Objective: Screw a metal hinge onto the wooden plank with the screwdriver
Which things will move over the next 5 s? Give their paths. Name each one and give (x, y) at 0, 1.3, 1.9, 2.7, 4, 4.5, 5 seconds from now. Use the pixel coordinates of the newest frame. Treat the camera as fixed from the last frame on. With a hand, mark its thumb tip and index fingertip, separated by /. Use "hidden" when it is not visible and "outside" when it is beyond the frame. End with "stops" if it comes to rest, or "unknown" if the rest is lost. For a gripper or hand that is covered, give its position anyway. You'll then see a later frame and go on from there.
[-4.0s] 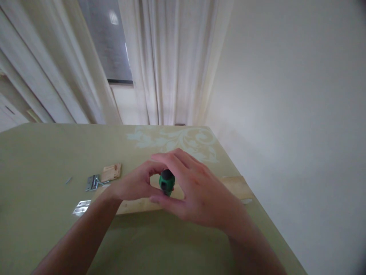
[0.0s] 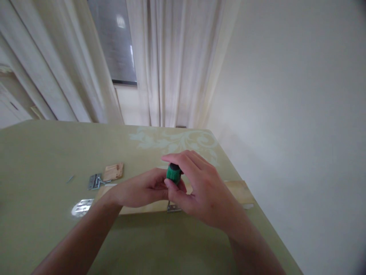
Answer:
green and black screwdriver: (173, 176) (170, 174) (176, 172) (178, 176) (176, 179) (178, 180) (177, 186)
left hand: (179, 195)/(177, 197) (179, 197)/(178, 194) (181, 200)/(181, 198) (178, 203)/(181, 192) unknown
right hand: (171, 181)/(161, 163) (166, 183)/(163, 161) (171, 179)/(165, 153) (167, 181)/(163, 158) (172, 185)/(158, 157) (176, 187)/(159, 158) (174, 194)/(156, 166)

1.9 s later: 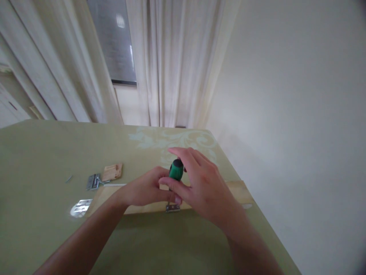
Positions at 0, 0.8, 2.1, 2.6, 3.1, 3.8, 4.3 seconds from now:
green and black screwdriver: (176, 173) (177, 177) (176, 179) (177, 180) (176, 186) (173, 187) (188, 177)
right hand: (170, 179)/(164, 154) (166, 181)/(162, 158) (172, 185)/(158, 158) (175, 188)/(159, 159) (173, 195)/(155, 166) (166, 194)/(156, 168) (174, 183)/(177, 154)

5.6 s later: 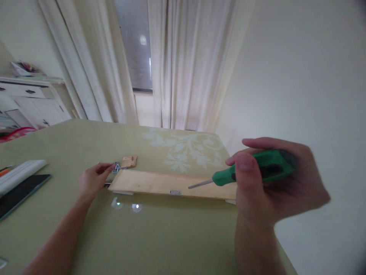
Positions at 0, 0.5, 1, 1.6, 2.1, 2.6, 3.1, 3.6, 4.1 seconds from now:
green and black screwdriver: (252, 170) (244, 177) (258, 186) (293, 216) (274, 196) (280, 181) (216, 161) (187, 165) (182, 166)
left hand: (113, 166)/(112, 167) (113, 167)/(112, 168) (115, 167)/(112, 168) (114, 168)/(112, 169) (114, 168)/(113, 169) (115, 168)/(113, 170) (114, 168)/(112, 170) (107, 167)/(107, 166) (161, 175)/(161, 170)
right hand: (244, 148)/(253, 145) (230, 155)/(241, 149) (236, 163)/(251, 153) (245, 187)/(288, 172) (242, 171)/(271, 160) (252, 160)/(274, 150) (197, 154)/(208, 146) (174, 166)/(183, 159) (170, 166)/(178, 161)

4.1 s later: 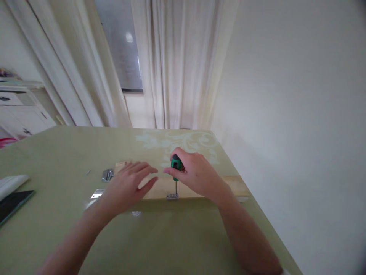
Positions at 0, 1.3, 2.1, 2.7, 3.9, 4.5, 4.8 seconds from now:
green and black screwdriver: (177, 169) (181, 175) (181, 177) (181, 177) (176, 179) (180, 177) (183, 175)
left hand: (156, 179)/(156, 174) (172, 197)/(174, 189) stops
right hand: (164, 170)/(172, 163) (175, 167)/(181, 169) (176, 171)/(179, 173) (175, 172)/(175, 169) (172, 182)/(166, 177) (174, 170)/(176, 170) (176, 167)/(179, 167)

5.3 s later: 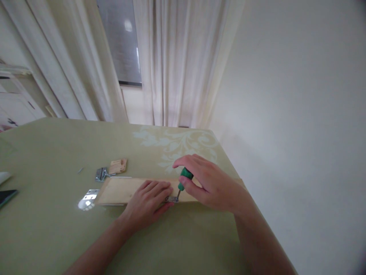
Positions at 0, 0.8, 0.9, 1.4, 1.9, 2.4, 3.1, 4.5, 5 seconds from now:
green and black screwdriver: (184, 180) (185, 182) (186, 180) (187, 182) (189, 182) (187, 185) (193, 179) (189, 179) (184, 180)
right hand: (179, 176)/(177, 170) (179, 180)/(174, 174) (178, 177)/(182, 175) (176, 179)/(186, 178) (181, 179)/(186, 179) (182, 184)/(177, 180) (186, 168)/(192, 176) (178, 175)/(187, 176) (182, 178)/(178, 175)

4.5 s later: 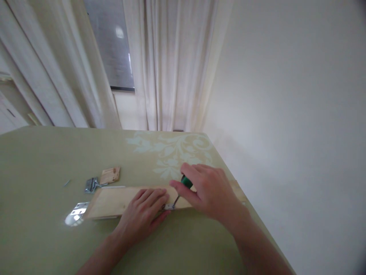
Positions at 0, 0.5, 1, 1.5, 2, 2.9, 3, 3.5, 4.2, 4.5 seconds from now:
green and black screwdriver: (185, 185) (180, 187) (182, 186) (182, 184) (181, 190) (180, 180) (182, 180) (177, 179) stops
left hand: (166, 208)/(169, 199) (166, 208)/(170, 199) (166, 207)/(170, 198) (166, 208)/(169, 199) (168, 205)/(169, 198) (179, 201)/(177, 203) (179, 202)/(177, 203) (179, 200)/(177, 202) (179, 199)/(178, 198) (173, 219)/(183, 198)
right hand: (173, 182)/(182, 182) (177, 185)/(173, 182) (172, 186)/(179, 182) (172, 180)/(178, 179) (177, 186)/(171, 177) (168, 183)/(173, 165) (171, 181)/(173, 164) (170, 183)/(168, 163) (175, 181)/(172, 156) (177, 180)/(173, 161)

